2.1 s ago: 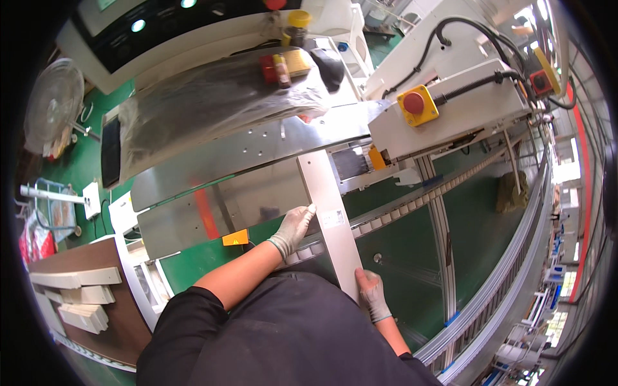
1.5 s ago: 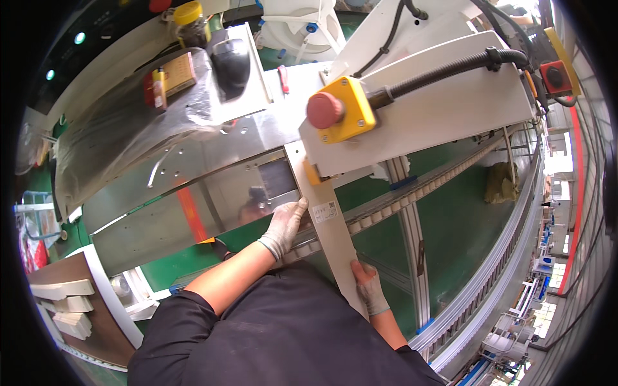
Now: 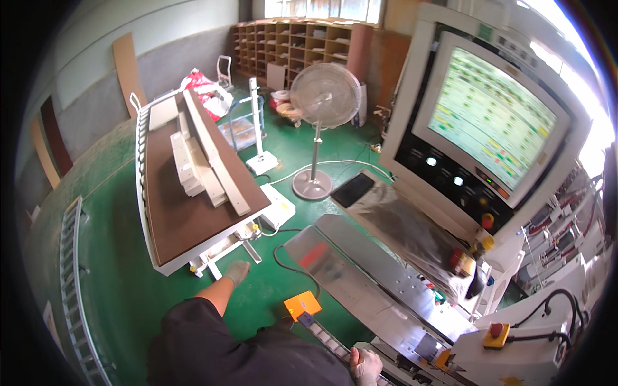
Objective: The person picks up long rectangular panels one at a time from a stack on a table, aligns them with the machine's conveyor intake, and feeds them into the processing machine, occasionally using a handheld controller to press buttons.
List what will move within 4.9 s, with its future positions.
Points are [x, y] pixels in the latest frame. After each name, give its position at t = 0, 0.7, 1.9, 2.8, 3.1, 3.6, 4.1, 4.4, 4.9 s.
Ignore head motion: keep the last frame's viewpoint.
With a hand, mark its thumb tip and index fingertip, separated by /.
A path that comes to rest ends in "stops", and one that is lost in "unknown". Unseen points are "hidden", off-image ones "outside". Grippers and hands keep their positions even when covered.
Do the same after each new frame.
short beige panel: [199, 164] [207, 173] [217, 210] [355, 354] [382, 360] [416, 378] outside outside hidden
left hand: [247, 269]/[246, 271] [217, 198]/[215, 209] [252, 264]/[264, 268] [360, 338]/[358, 341] [379, 347]/[363, 350] [411, 366]/[392, 370] [441, 381]/outside outside [330, 313]/[322, 312]
right hand: [353, 350]/[357, 355] [346, 339]/[347, 346] [284, 290]/[287, 283] outside outside outside outside outside [365, 354]/[366, 353]

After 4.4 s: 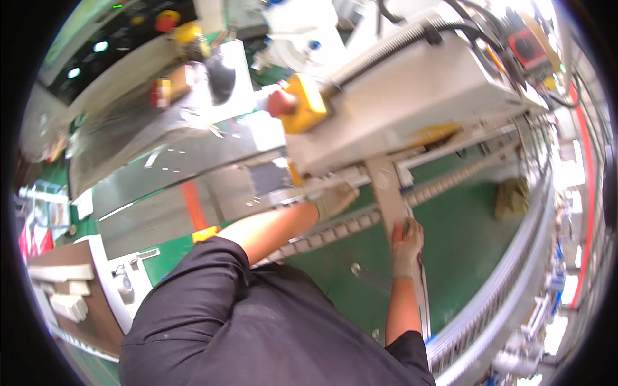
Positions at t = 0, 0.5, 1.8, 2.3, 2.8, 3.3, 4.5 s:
short beige panel: [70, 287] [70, 287] [73, 288] [93, 288] [93, 296] [109, 277] [269, 237]
left hand: [356, 197]/[351, 203] [182, 244]/[183, 248] [111, 284]/[107, 278] [129, 276]/[134, 270] [115, 284]/[114, 272] [101, 254]/[106, 244] [256, 212]/[267, 223]
right hand: [397, 226]/[404, 223] [231, 248]/[232, 244] [199, 235]/[206, 232] [149, 263]/[143, 248] [144, 276]/[139, 264] [243, 292]/[249, 280] [321, 305]/[320, 310]

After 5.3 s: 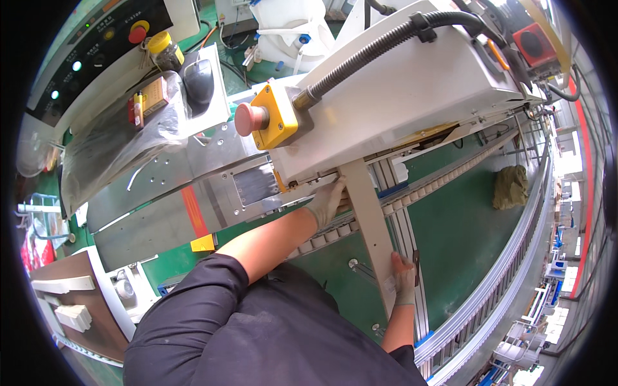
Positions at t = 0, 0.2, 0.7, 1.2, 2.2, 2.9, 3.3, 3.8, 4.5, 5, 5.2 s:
short beige panel: [372, 227] [392, 220] [410, 218] hidden hidden hidden hidden hidden hidden hidden hidden
long narrow beige panel: [52, 285] [52, 285] [52, 285] [52, 285] [52, 285] [52, 285] [52, 285] [64, 291] [97, 330] [202, 349] [230, 345]
long narrow beige panel: hidden hidden hidden [81, 284] [68, 288] [110, 284] [91, 290] [98, 292] stops
left hand: [345, 177]/[352, 187] [336, 200]/[332, 193] [163, 278]/[166, 278] [115, 307]/[116, 305] [87, 294]/[86, 289] [147, 288]/[137, 274] [98, 294]/[97, 293] [84, 294]/[83, 290] [122, 316]/[121, 315] [167, 320]/[173, 313] [214, 320]/[221, 312]
right hand: [393, 254]/[395, 257] [372, 218]/[381, 211] [220, 259]/[223, 254] [113, 265]/[116, 262] unknown

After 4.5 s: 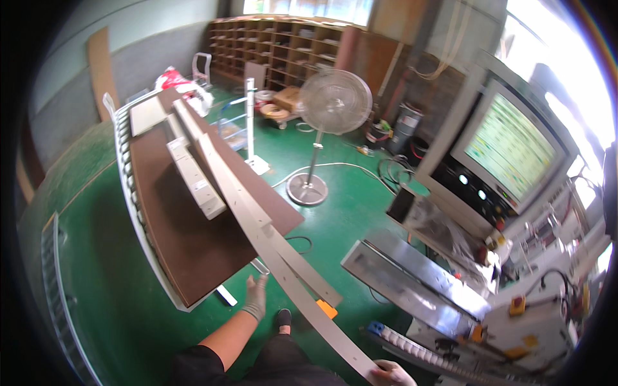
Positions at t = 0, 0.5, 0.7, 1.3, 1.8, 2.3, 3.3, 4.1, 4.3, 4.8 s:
long narrow beige panel: [266, 251] [363, 383] outside outside [446, 359] [454, 361] [506, 370] [518, 362] stops
long narrow beige panel: hidden [232, 172] [232, 172] [232, 172] [232, 172] [232, 172] [232, 172] [232, 172] [232, 172] [234, 186]
left hand: [274, 277]/[263, 271] [337, 338]/[343, 340] [375, 371]/[376, 372] outside [423, 339]/[415, 344] [431, 346]/[421, 355] [481, 358]/[475, 363] [341, 311]/[348, 295] [299, 275]/[297, 260] [250, 220]/[249, 227]
right hand: [377, 370]/[371, 370] outside outside outside outside outside outside [439, 356]/[438, 360] [431, 351]/[430, 355] [415, 344]/[414, 346]

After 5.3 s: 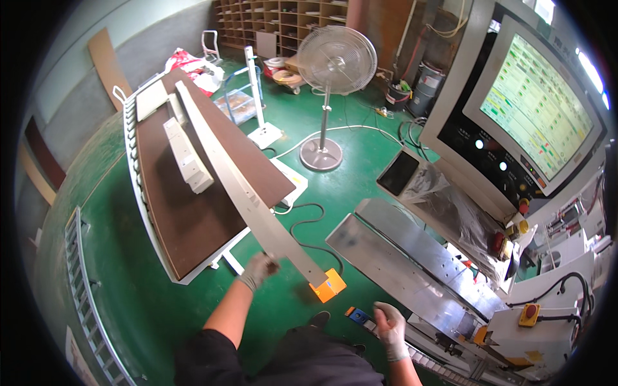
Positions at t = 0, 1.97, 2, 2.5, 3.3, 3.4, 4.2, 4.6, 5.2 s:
long narrow beige panel: [241, 196] outside outside outside [436, 372] [438, 369] [471, 383] [491, 385] hidden
left hand: [274, 255]/[276, 257] [370, 366]/[370, 366] [370, 367]/[370, 368] [385, 383]/[376, 382] [431, 335]/[423, 338] [430, 335]/[420, 340] [462, 356]/[461, 356] [471, 367]/[469, 367] [302, 238]/[305, 238]
right hand: [377, 311]/[378, 306] outside outside outside outside outside outside outside [414, 336]/[414, 336]

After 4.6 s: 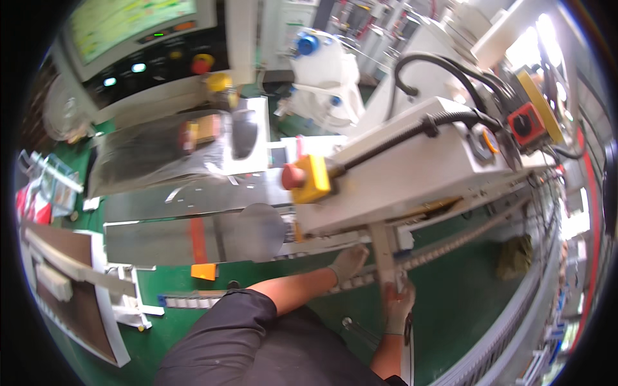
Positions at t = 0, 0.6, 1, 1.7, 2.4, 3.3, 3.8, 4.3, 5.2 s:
long narrow beige panel: [389, 285] [520, 268] [520, 268] [520, 268] [520, 268] [520, 268] [520, 268] [520, 268] hidden
long narrow beige panel: [56, 259] [56, 259] [55, 258] [72, 267] [116, 309] [254, 369] [259, 352] [254, 325] [321, 305]
left hand: [364, 255]/[366, 254] [97, 271]/[103, 267] [75, 271]/[81, 272] [119, 285]/[126, 288] [96, 287]/[103, 278] [239, 340]/[249, 337] [240, 313]/[246, 316] [247, 262]/[248, 269] [306, 261]/[306, 269]
right hand: [391, 287]/[395, 284] [226, 281]/[232, 279] [195, 284]/[201, 281] [176, 286]/[179, 280] [262, 348]/[270, 343] outside outside [282, 360]/[283, 364] [334, 357]/[333, 358]

